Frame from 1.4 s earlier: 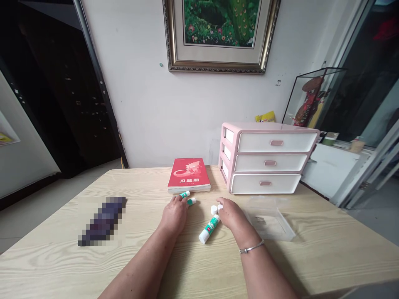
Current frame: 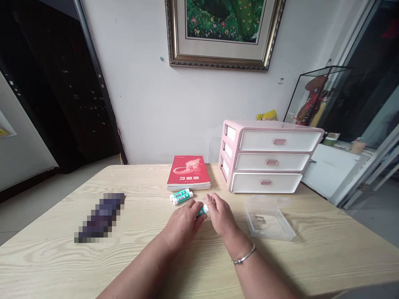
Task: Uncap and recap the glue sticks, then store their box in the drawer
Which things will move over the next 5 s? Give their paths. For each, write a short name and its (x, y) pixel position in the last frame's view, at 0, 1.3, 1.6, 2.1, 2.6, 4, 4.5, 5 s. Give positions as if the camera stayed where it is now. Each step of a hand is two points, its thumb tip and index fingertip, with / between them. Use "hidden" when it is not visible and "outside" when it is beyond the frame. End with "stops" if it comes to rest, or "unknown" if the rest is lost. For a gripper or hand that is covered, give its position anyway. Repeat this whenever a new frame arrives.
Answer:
green and white glue stick: (201, 211) (191, 206) (188, 201) (188, 205) (188, 206) hidden (182, 189) (182, 189)
white glue stick cap: (206, 208) (219, 207) (215, 207) (211, 207) hidden hidden hidden hidden
left hand: (205, 214)/(203, 211) (193, 210)/(193, 200) (186, 205)/(184, 193) (187, 209)/(190, 196) (183, 197)/(183, 191) (145, 155)/(157, 189) (145, 153)/(155, 187) (143, 155)/(153, 190)
right hand: (207, 196)/(204, 203) (225, 212)/(219, 205) (216, 211)/(211, 202) (212, 203)/(210, 199) (206, 199)/(204, 197) (220, 153)/(213, 183) (219, 153)/(212, 180) (223, 156)/(214, 186)

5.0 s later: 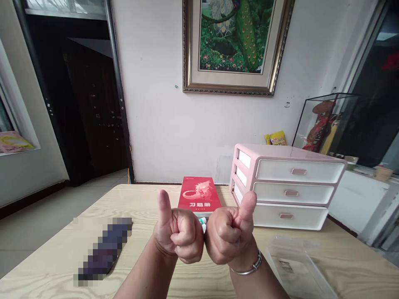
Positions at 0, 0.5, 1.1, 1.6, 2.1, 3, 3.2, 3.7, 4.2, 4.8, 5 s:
left hand: (163, 190)/(173, 233) (161, 195)/(171, 246) (162, 194)/(171, 244) (166, 191)/(174, 235) (167, 190)/(175, 233) (168, 189)/(177, 232) (166, 190)/(176, 233) (167, 189)/(177, 232) (191, 189)/(189, 218) (197, 246)/(198, 241) (200, 245)/(200, 237)
right hand: (244, 191)/(238, 230) (247, 200)/(244, 244) (241, 198)/(237, 242) (235, 193)/(233, 231) (236, 192)/(232, 230) (232, 195)/(228, 230) (232, 197)/(224, 231) (236, 194)/(230, 229) (216, 192)/(220, 214) (228, 239)/(228, 242) (226, 244)/(225, 242)

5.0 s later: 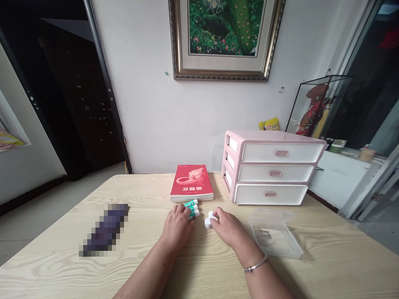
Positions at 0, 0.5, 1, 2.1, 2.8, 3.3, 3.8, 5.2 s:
green and white glue stick: (193, 215) (193, 218) (194, 217) (197, 218) (196, 222) (195, 221) (196, 221) (178, 222)
white glue stick cap: (213, 220) (215, 222) (214, 211) (204, 213) (204, 218) (203, 217) (204, 218) (179, 211)
left hand: (191, 221)/(191, 215) (192, 224)/(190, 218) (194, 220)/(194, 218) (200, 223)/(201, 218) (202, 225)/(202, 223) unknown
right hand: (215, 219)/(214, 217) (212, 224)/(213, 220) (212, 209)/(211, 209) (208, 212)/(203, 206) (205, 213)/(206, 217) (204, 217)/(202, 212) (204, 213)/(205, 218) (209, 208)/(206, 218)

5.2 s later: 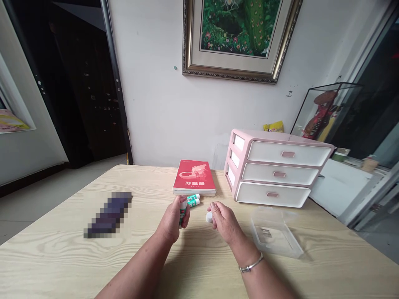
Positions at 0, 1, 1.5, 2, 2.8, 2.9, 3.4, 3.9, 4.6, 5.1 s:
green and white glue stick: (193, 203) (193, 203) hidden hidden (193, 203) (193, 206) (195, 209) (199, 212) (201, 214) (200, 217)
green and white glue stick: (183, 213) (201, 214) (271, 229) stops
white glue stick cap: (209, 218) (209, 218) (209, 218) (209, 218) (208, 215) (208, 216) (210, 208) (212, 205) (207, 210) (207, 213)
white glue stick cap: (183, 203) (200, 202) (258, 222) (260, 229) stops
left hand: (186, 197)/(185, 213) (194, 202)/(204, 194) (198, 206)/(200, 196) (196, 206)/(197, 204) (189, 212)/(191, 204) (187, 213)/(191, 207) (195, 212)/(195, 208) (204, 213)/(204, 217) (204, 216)/(200, 225) (205, 218)/(201, 225)
right hand: (213, 202)/(209, 212) (199, 214)/(199, 207) (268, 230)/(263, 224) (273, 235)/(270, 232) (207, 217)/(208, 216) (207, 217)/(208, 217) (210, 209)/(209, 204) (215, 202)/(210, 200) (209, 210)/(205, 204) (208, 210)/(206, 210)

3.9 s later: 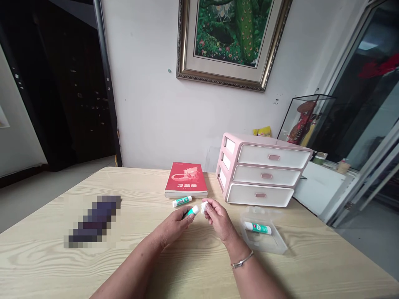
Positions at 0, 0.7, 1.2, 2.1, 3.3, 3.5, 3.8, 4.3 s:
green and white glue stick: (191, 213) (192, 215) (192, 217) (194, 219) (184, 216) (191, 219) (222, 222) (263, 235)
white glue stick cap: (204, 206) (199, 211) (199, 214) (199, 215) (188, 206) (195, 207) (214, 216) (253, 233)
left hand: (196, 214)/(196, 218) (196, 217)/(191, 226) (197, 219)/(193, 227) (194, 225)/(195, 221) (185, 199)/(190, 215) (189, 204)/(198, 201) (192, 210)/(193, 196) (188, 207)/(191, 200)
right hand: (206, 203)/(202, 201) (201, 211)/(197, 206) (200, 211)/(198, 211) (198, 209)/(201, 219) (196, 213)/(194, 211) (191, 218)/(189, 211) (218, 224)/(214, 212) (263, 239)/(258, 234)

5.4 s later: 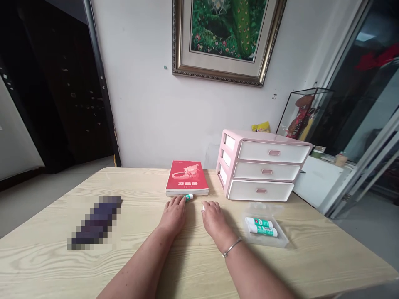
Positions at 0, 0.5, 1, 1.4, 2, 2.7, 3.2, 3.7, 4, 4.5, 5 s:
green and white glue stick: (187, 198) (189, 208) (194, 208) (194, 208) (195, 214) (195, 215) (195, 217) (195, 216) (194, 217) (180, 212) (175, 214)
white glue stick cap: (203, 208) (204, 210) (207, 200) (205, 201) (201, 210) (200, 211) (201, 213) (200, 211) (200, 214) (183, 203) (175, 204)
left hand: (183, 209)/(186, 198) (188, 210)/(187, 206) (198, 212)/(197, 211) (199, 208)/(196, 218) (199, 215)/(197, 224) (200, 216)/(197, 225) (202, 219)/(200, 225) (199, 217)/(198, 223) (201, 222)/(200, 222) (183, 197)/(182, 217) (176, 200)/(176, 213)
right hand: (205, 210)/(202, 202) (205, 211)/(202, 203) (210, 199)/(207, 192) (208, 203)/(204, 193) (204, 211)/(200, 201) (201, 213)/(200, 210) (201, 213)/(201, 213) (201, 211)/(200, 208) (201, 210)/(201, 210) (207, 204)/(201, 208) (206, 205)/(200, 211)

